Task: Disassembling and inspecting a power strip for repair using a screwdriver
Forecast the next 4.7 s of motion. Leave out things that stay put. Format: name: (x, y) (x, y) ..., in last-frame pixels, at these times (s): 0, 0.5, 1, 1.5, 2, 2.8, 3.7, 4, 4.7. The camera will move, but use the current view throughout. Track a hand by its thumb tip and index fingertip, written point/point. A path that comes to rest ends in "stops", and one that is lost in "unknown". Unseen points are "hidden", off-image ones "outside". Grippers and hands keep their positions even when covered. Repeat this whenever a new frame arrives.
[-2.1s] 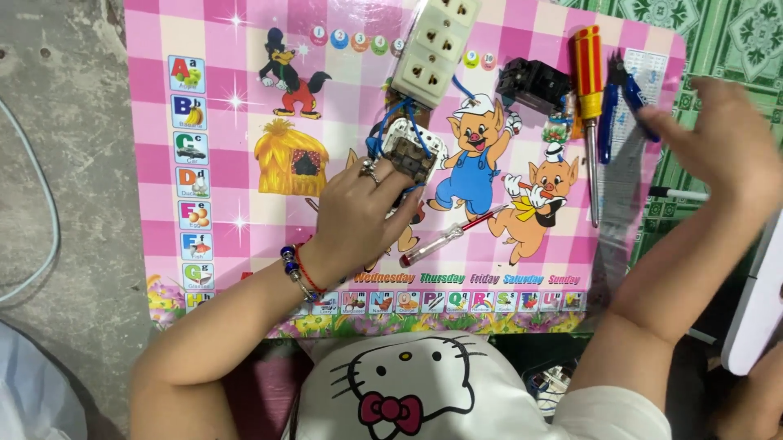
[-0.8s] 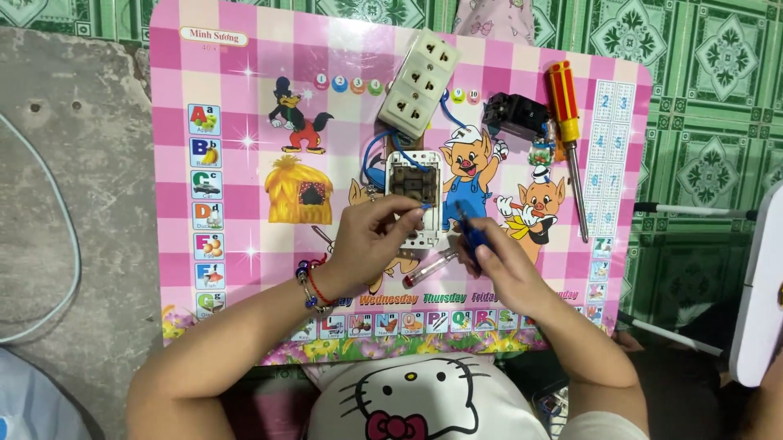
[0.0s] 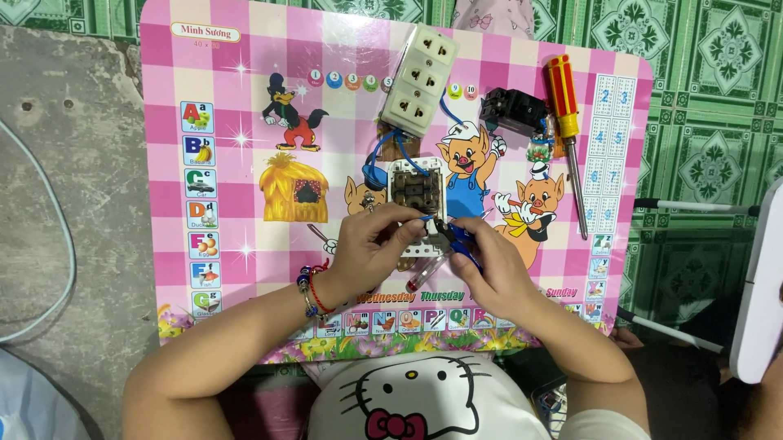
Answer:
right hand: (458, 254)/(453, 226) (459, 254)/(455, 224) (463, 253)/(451, 227) (466, 255)/(451, 238) (467, 251)/(442, 242) (469, 251)/(444, 246) stops

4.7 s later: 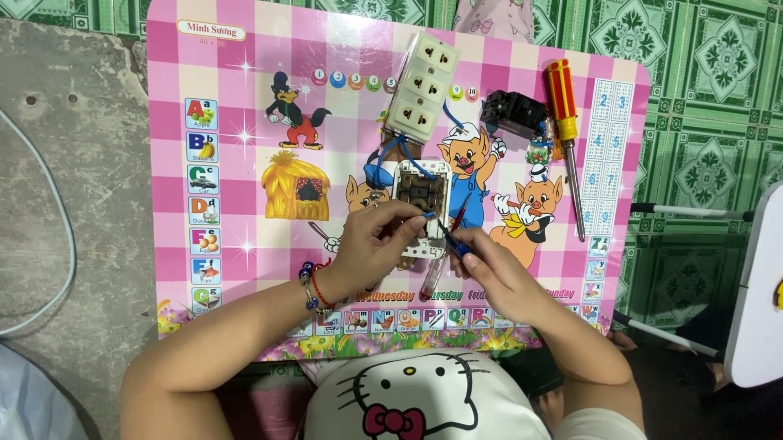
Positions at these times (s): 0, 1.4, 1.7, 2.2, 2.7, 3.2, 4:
right hand: (471, 255)/(450, 247) (465, 253)/(470, 209) (466, 251)/(469, 207) (464, 250)/(467, 211) (462, 250)/(469, 213) stops

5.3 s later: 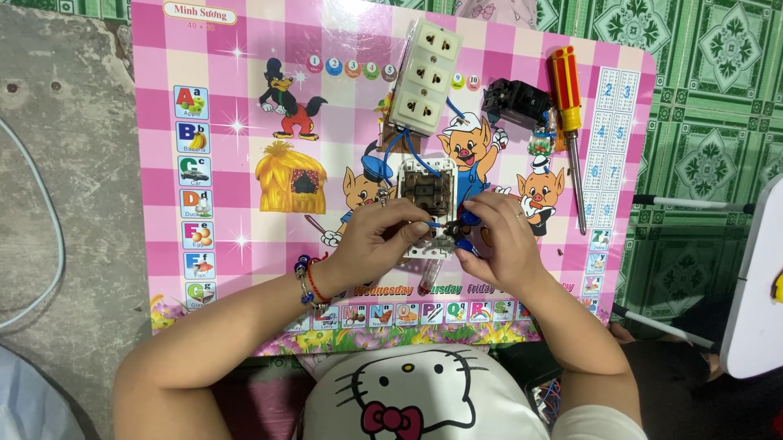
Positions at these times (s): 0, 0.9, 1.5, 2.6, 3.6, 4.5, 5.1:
blue-handled wire cutters: (465, 231) (472, 241) (472, 242) (477, 248) (476, 244) (474, 254) (473, 256)
left hand: (424, 217)/(435, 223) (430, 230)/(435, 233) (431, 236)/(439, 234) (427, 233)/(432, 230) (426, 230)/(431, 227) (422, 218)/(429, 218) (423, 218)/(431, 218)
right hand: (455, 249)/(468, 204) (467, 261)/(470, 217) (468, 259)/(473, 217) (476, 262)/(473, 235) (474, 259)/(472, 231) (472, 257)/(453, 241) (476, 250)/(447, 252)

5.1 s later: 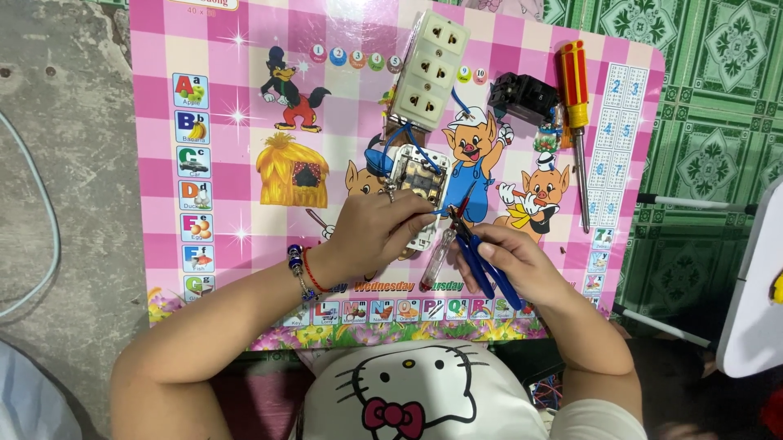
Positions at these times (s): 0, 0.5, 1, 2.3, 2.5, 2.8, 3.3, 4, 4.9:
blue-handled wire cutters: (477, 253) (497, 235) (480, 243) (479, 247) (479, 247) (479, 243) (479, 247) (473, 241) (470, 235)
blue wire: (438, 213) (439, 217) (443, 229) (443, 229) (443, 230) (443, 227) (444, 230) (443, 226) (442, 223)
right hand: (480, 247)/(450, 249) (494, 234)/(475, 216) (481, 257)/(468, 228) (481, 264)/(469, 233) (483, 264)/(471, 233) (482, 259)/(472, 228) (477, 261)/(468, 232) (481, 246)/(459, 230) (472, 237)/(461, 234)

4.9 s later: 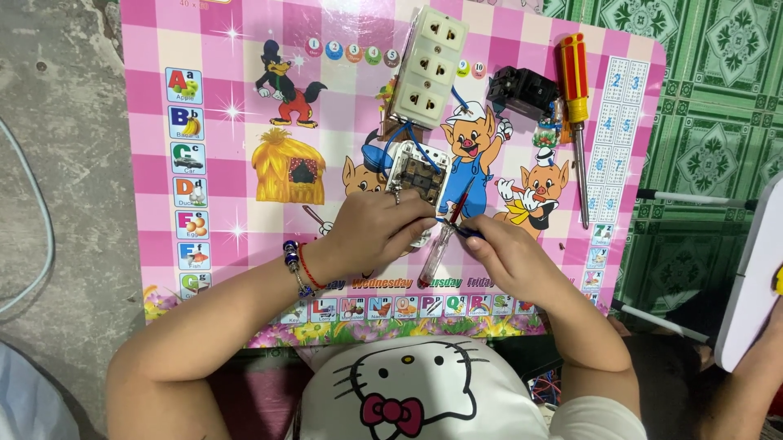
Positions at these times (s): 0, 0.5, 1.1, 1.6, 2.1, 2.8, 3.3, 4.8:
blue-handled wire cutters: (469, 232) (469, 231) (482, 222) (474, 241) (472, 242) (490, 228) (635, 153) (614, 133)
blue wire: (440, 220) (441, 226) (438, 218) (434, 204) (437, 213) (435, 213) (443, 217) (441, 217)
left hand: (431, 220)/(434, 218) (430, 221)/(436, 223) (427, 213)/(431, 216) (422, 206)/(428, 206) (428, 215)/(433, 213) (424, 214)/(430, 214) (434, 222)/(432, 220) (431, 218)/(434, 217)
right hand: (470, 233)/(459, 231) (465, 244)/(463, 222) (462, 239)/(477, 205) (495, 245)/(458, 242) (482, 253)/(453, 234) (472, 235)/(497, 202) (625, 144)/(654, 112) (446, 218)/(447, 208)

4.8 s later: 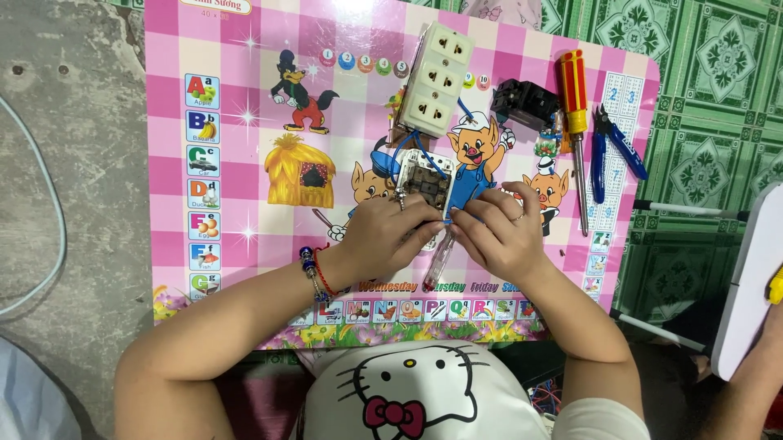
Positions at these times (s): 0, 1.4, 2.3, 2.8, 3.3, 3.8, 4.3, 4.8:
white socket module with brown back: (423, 191) (423, 191) (423, 191) (423, 191) (423, 191) (423, 191) (442, 199) (444, 197)
blue wire: (447, 222) (446, 221) (448, 224) (447, 223) (447, 224) (438, 214) (440, 223) (429, 202)
left hand: (438, 223)/(440, 222) (437, 223)/(439, 221) (437, 223)/(441, 222) (436, 223)/(440, 222) (435, 225)/(438, 224) (433, 218)/(437, 219) (435, 222)/(443, 229) (423, 203)/(418, 220)
right hand: (451, 223)/(452, 214) (466, 237)/(461, 199) (446, 232)/(452, 208) (451, 223)/(454, 213) (452, 225)/(454, 222) (495, 196)/(484, 198) (457, 244)/(435, 220) (451, 241)/(445, 184)

